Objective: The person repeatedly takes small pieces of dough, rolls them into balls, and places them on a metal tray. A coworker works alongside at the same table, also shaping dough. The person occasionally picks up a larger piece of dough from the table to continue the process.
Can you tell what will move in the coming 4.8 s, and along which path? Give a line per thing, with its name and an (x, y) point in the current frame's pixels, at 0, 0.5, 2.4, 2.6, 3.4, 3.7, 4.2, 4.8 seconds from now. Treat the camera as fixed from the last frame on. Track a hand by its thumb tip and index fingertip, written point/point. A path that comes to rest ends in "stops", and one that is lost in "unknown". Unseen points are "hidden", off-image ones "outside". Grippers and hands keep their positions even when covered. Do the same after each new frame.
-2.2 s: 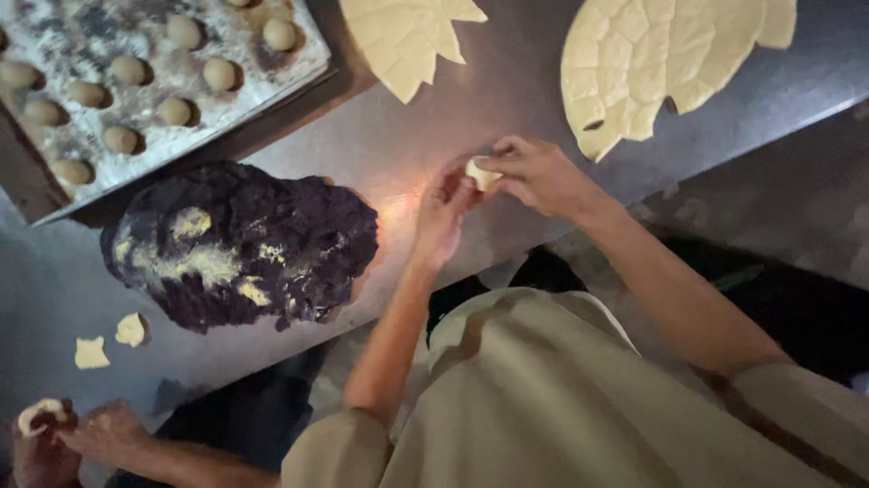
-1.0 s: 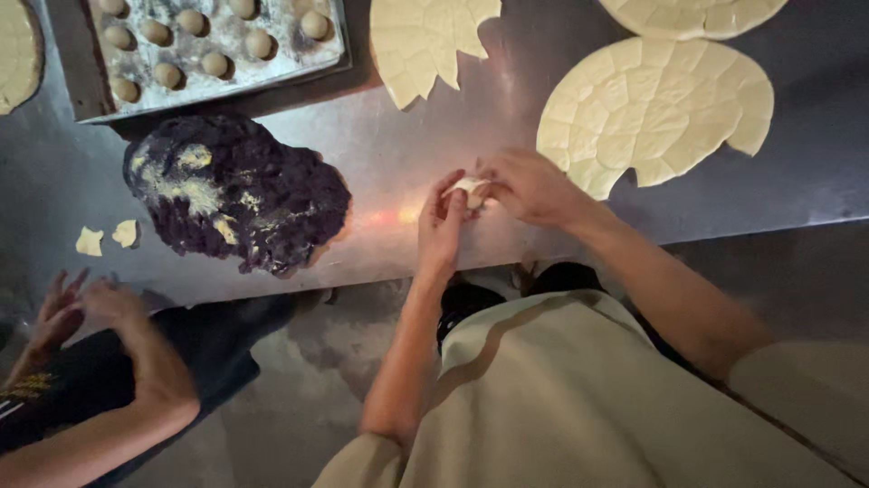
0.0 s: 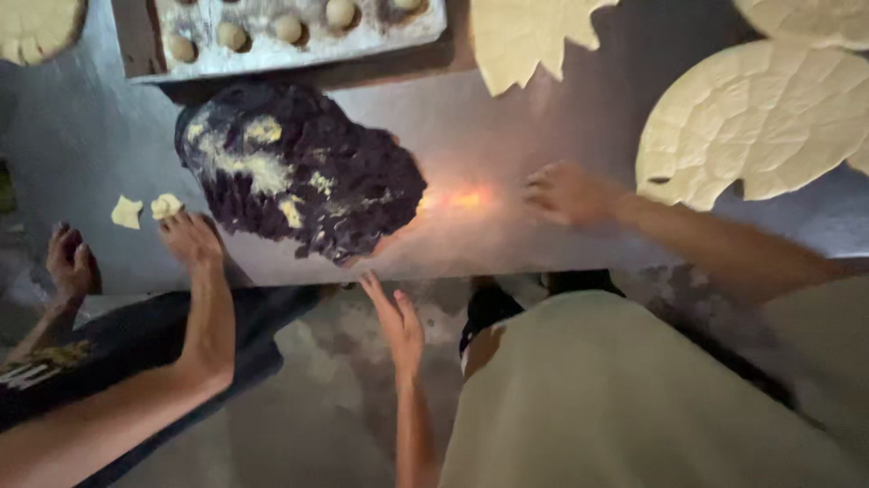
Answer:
small pale dough piece: hidden hidden hidden outside (644, 113) (544, 191) (400, 304) (384, 243)
left hand: (398, 291)/(370, 272) (375, 249)/(355, 225) (321, 314)/(323, 300) (342, 310)/(349, 297) (479, 259)/(489, 253) (499, 203)/(514, 192) (403, 291)/(404, 285) (355, 208)/(381, 233)
right hand: (529, 203)/(524, 186) (546, 160)/(555, 150) unknown

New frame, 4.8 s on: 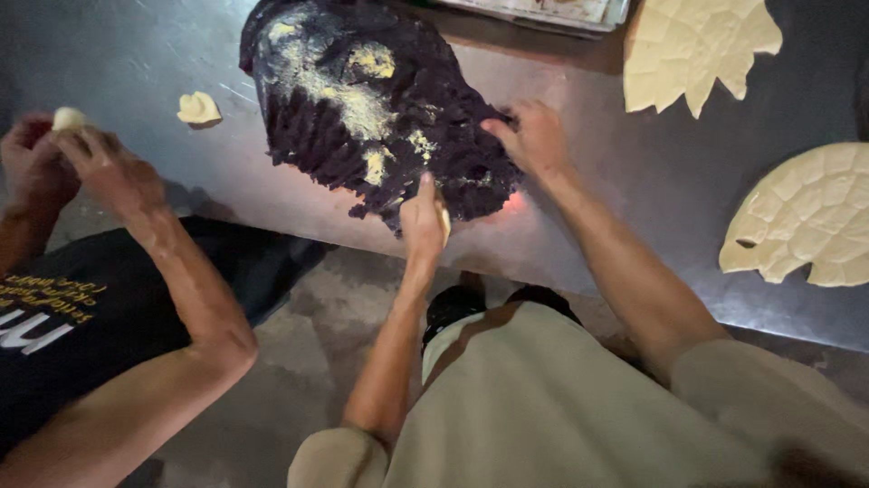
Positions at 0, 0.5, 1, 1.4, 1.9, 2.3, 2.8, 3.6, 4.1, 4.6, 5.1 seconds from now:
small pale dough piece: (444, 224) (441, 237) (437, 239) (431, 252) (423, 254) (434, 236) (493, 180) (646, 225) (617, 227) (618, 222) (625, 223)
pinch of purple filling: hidden hidden hidden hidden (512, 120) (511, 119) (500, 165) hidden hidden hidden hidden
left hand: (427, 177)/(442, 211) (440, 236)/(444, 224) (433, 247)/(433, 226) (417, 251)/(428, 239) (407, 248)/(418, 242) (415, 214)/(434, 227) (474, 179)/(482, 169) (628, 228)/(628, 202) (603, 235)/(611, 215) (599, 233)/(609, 213) (630, 227)/(627, 199)
right hand: (487, 127)/(503, 102) (497, 131)/(496, 109) (521, 140)/(531, 129) (393, 85)/(383, 49) (501, 132)/(505, 114) (494, 127)/(506, 120) (522, 198)/(510, 175) (655, 240)/(656, 225) (620, 225)/(623, 212) (619, 234)/(613, 221) (648, 230)/(645, 217)

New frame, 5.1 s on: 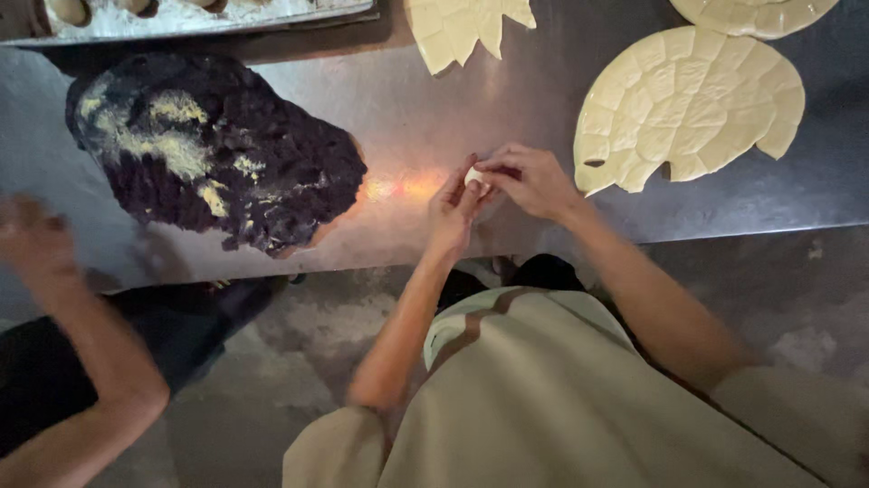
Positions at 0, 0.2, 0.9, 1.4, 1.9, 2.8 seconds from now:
small pale dough piece: (474, 178) (496, 170) (496, 164) hidden hidden (485, 157)
left hand: (476, 180)/(474, 154) (491, 177)/(499, 156) (487, 191)/(469, 155) (357, 266)/(334, 242) (320, 241)/(318, 223) (458, 149)/(485, 127)
right hand: (493, 177)/(488, 166) (517, 176)/(506, 164) (496, 139)/(494, 83) (468, 171)/(467, 157) (492, 140)/(497, 124) (519, 167)/(517, 146)

